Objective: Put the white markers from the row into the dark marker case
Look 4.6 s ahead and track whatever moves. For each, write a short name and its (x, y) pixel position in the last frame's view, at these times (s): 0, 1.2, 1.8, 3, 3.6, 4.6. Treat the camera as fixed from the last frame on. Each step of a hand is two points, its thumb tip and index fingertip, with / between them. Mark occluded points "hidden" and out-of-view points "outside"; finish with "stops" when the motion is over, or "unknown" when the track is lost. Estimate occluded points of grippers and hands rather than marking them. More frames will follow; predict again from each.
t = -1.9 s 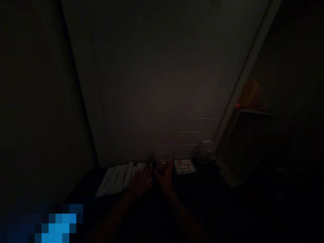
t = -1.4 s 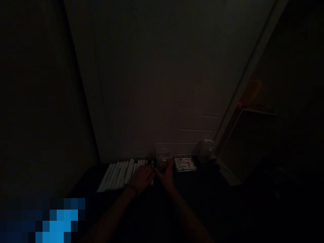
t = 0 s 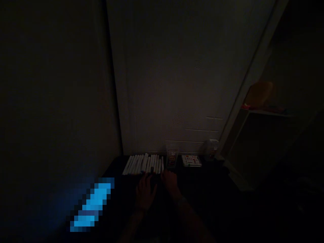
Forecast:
white marker: (163, 165) (166, 181) (165, 188) (166, 190) (166, 193) (168, 193)
left hand: (154, 185)/(152, 176) (153, 183)/(153, 174) (156, 184)/(157, 185) (156, 185)/(158, 185) (160, 188)/(159, 190) (159, 187)/(160, 185)
right hand: (163, 173)/(165, 174) (181, 179)/(177, 183) (179, 182)/(176, 185) stops

